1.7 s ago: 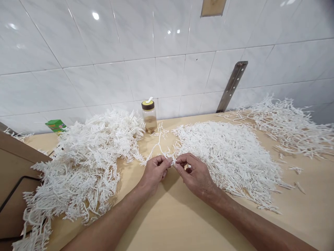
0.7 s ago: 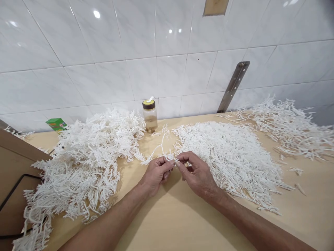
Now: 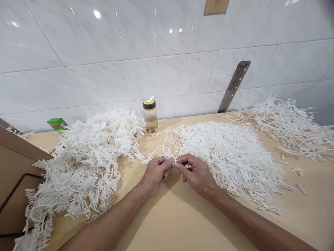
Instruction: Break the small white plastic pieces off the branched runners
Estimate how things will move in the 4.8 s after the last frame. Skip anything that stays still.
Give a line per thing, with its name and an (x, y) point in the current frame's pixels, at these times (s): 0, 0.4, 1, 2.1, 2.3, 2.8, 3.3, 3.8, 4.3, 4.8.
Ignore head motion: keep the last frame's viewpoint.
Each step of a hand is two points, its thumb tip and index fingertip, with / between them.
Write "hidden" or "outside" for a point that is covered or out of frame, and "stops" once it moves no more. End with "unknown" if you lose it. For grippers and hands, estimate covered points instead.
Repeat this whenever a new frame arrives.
white branched plastic runner: (165, 152) (166, 153) (158, 153) (163, 152) (162, 152) (162, 151) (163, 151) (161, 151) (163, 152) (160, 153)
right hand: (177, 164)/(177, 166) (179, 162)/(178, 164) (187, 158)/(187, 163) (178, 164)/(178, 164) (179, 163)/(179, 164) (180, 163)/(178, 163) (181, 163)/(179, 164) (181, 162)/(180, 161) (180, 165)/(177, 167) (185, 160)/(186, 161)

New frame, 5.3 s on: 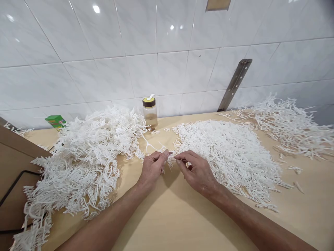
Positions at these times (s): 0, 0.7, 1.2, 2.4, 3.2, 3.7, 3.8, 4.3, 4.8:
white branched plastic runner: (158, 149) (161, 148) (163, 148) (164, 150) (162, 149) stops
left hand: (170, 150)/(164, 167) (175, 154)/(179, 156) (176, 154)/(181, 150) (177, 157)/(170, 166) (172, 161)/(168, 168) (172, 161)/(169, 168) (174, 161)/(169, 168) (171, 154)/(165, 161) (172, 158)/(169, 165)
right hand: (180, 161)/(175, 160) (173, 165)/(171, 168) (172, 165)/(168, 163) (178, 165)/(179, 170) (176, 164)/(180, 169) (178, 160)/(179, 165) (182, 157)/(183, 162) (180, 158)/(178, 159) (173, 165)/(173, 170)

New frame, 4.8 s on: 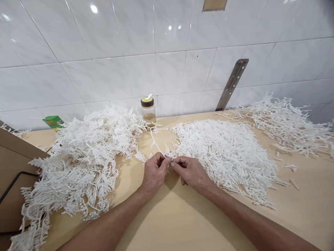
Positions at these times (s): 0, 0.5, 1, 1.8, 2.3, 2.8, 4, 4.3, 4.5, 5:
white branched plastic runner: (159, 149) (159, 149) (159, 149) (155, 148) (155, 148) (157, 149) (152, 147) (161, 149) (162, 153) (167, 143)
left hand: (170, 158)/(167, 165) (171, 157)/(168, 165) (170, 158)/(166, 165) (166, 151)/(162, 159) (168, 151)/(163, 161) (171, 155)/(166, 164) (164, 152)/(162, 159) (173, 164)/(171, 172) (174, 168)/(175, 176) (169, 165)/(178, 161)
right hand: (171, 164)/(172, 169) (172, 165)/(173, 170) (173, 167)/(173, 168) (182, 157)/(185, 159) (180, 159)/(178, 157) (174, 166)/(172, 169) (191, 147)/(191, 146) (177, 159)/(175, 159) (174, 164)/(174, 163) (180, 155)/(186, 163)

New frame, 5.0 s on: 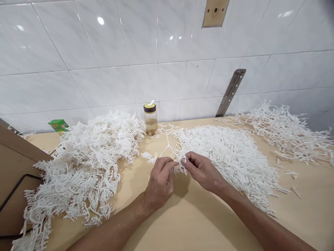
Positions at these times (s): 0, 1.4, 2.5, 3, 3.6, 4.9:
white branched plastic runner: (170, 149) (174, 151) (147, 151) (163, 172) (166, 180) (164, 171)
left hand: (171, 170)/(180, 166) (162, 157)/(165, 156) (146, 138)/(144, 146) (168, 157)/(165, 165) (173, 165)/(168, 172) (163, 156)/(161, 158)
right hand: (182, 161)/(187, 168) (186, 159)/(182, 153) (180, 160)/(178, 150) (191, 152)/(188, 149) (178, 162)/(175, 161) (175, 170)/(171, 169)

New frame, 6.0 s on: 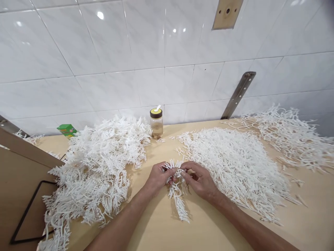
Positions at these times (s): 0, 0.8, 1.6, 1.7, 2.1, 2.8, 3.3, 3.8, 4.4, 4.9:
left hand: (180, 168)/(176, 172) (182, 168)/(175, 177) (184, 172)/(175, 180) (184, 171)/(176, 179) (182, 170)/(178, 177) (183, 171)/(177, 178) (179, 167)/(173, 175) (182, 169)/(177, 177) (182, 170)/(178, 179) (183, 172)/(181, 177)
right hand: (183, 173)/(181, 170) (184, 169)/(182, 173) (187, 168)/(185, 172) (187, 168)/(185, 171) (186, 169)/(185, 173) (189, 167)/(186, 168) (207, 159)/(206, 159) (185, 171)/(182, 169) (183, 171)/(182, 174) (186, 171)/(185, 176)

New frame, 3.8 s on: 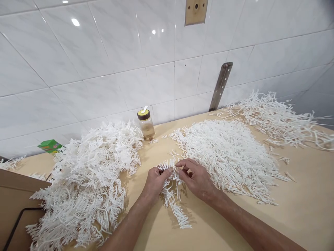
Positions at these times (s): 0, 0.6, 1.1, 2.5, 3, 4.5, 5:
white branched plastic runner: (173, 187) (172, 189) (173, 191) (176, 187) (176, 189) (176, 189) (178, 191)
right hand: (179, 169)/(177, 168) (177, 170)/(177, 174) (181, 169)/(180, 175) (188, 162)/(184, 162) (181, 171)/(178, 172) (184, 169)/(182, 172) (190, 161)/(190, 163)

